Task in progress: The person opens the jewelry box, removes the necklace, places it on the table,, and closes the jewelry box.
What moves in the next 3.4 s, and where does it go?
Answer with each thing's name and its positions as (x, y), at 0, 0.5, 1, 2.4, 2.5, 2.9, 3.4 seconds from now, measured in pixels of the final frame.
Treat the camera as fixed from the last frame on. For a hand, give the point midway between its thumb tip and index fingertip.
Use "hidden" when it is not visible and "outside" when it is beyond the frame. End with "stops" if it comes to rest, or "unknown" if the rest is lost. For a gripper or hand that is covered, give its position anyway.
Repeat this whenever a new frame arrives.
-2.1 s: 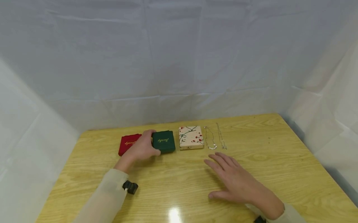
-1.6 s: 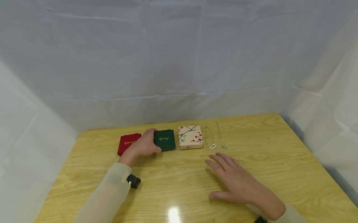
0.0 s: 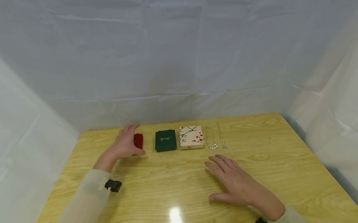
red jewelry box lid: (136, 142) (136, 142) (132, 142) (136, 141) (137, 142) (146, 145) (163, 155)
red jewelry box base: (126, 152) (126, 152) (133, 150) (137, 149) (138, 150) (147, 153) (164, 163)
left hand: (139, 137) (130, 143) (128, 144) (130, 142) (132, 143) (140, 147) (157, 155)

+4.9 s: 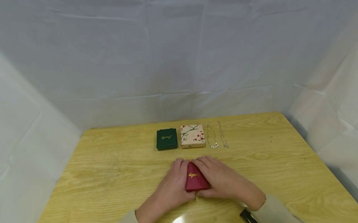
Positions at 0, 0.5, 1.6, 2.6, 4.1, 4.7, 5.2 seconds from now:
red jewelry box base: (195, 183) (195, 184) (194, 184) (193, 184) (193, 183) (191, 181) (186, 179)

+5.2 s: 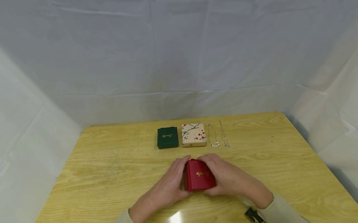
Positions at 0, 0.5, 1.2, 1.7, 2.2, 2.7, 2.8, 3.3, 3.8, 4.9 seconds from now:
red jewelry box lid: (201, 174) (206, 173) (220, 170) (233, 168) (249, 167) (256, 168) stops
right hand: (195, 173) (199, 173) (211, 169) (224, 167) (241, 166) (248, 168) (248, 168) (248, 170) (232, 161) (193, 169)

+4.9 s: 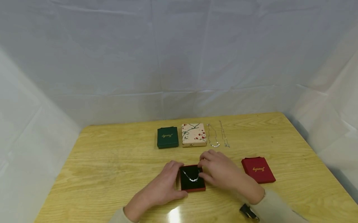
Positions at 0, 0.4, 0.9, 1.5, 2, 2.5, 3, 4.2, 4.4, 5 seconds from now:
black foam insert: (192, 178) (192, 178) (192, 178) (192, 178) (193, 177) (193, 178) (192, 178) (193, 172) (193, 171) (192, 169)
silver beaded necklace: (193, 180) (193, 180) (193, 180) (193, 180) (193, 181) (193, 183) (192, 182) (193, 175) (193, 174) (193, 172)
left hand: (181, 176) (182, 176) (182, 177) (181, 176) (181, 176) (181, 176) (182, 176) (182, 172) (181, 167) (179, 166)
right hand: (193, 170) (194, 171) (194, 170) (195, 168) (196, 171) (194, 171) (193, 169) (193, 157) (194, 156) (194, 154)

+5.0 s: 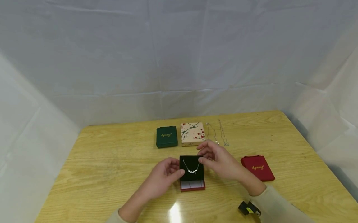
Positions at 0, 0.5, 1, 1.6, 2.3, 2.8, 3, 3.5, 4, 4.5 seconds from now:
silver beaded necklace: (192, 171) (192, 172) (191, 171) (191, 171) (190, 170) (189, 168) (189, 166) (188, 159) (186, 153) (186, 151)
right hand: (193, 153) (193, 153) (191, 159) (186, 169) (186, 170) (186, 169) (186, 167) (185, 158) (181, 153) (181, 151)

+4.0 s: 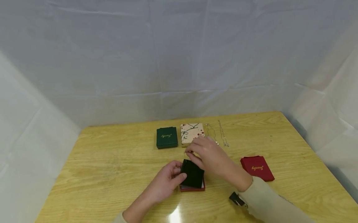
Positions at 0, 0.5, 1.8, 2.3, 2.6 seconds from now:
silver beaded necklace: (186, 154) (186, 152) (189, 153) (192, 153) (195, 153)
right hand: (181, 153) (181, 151) (185, 152) (188, 151) (191, 151)

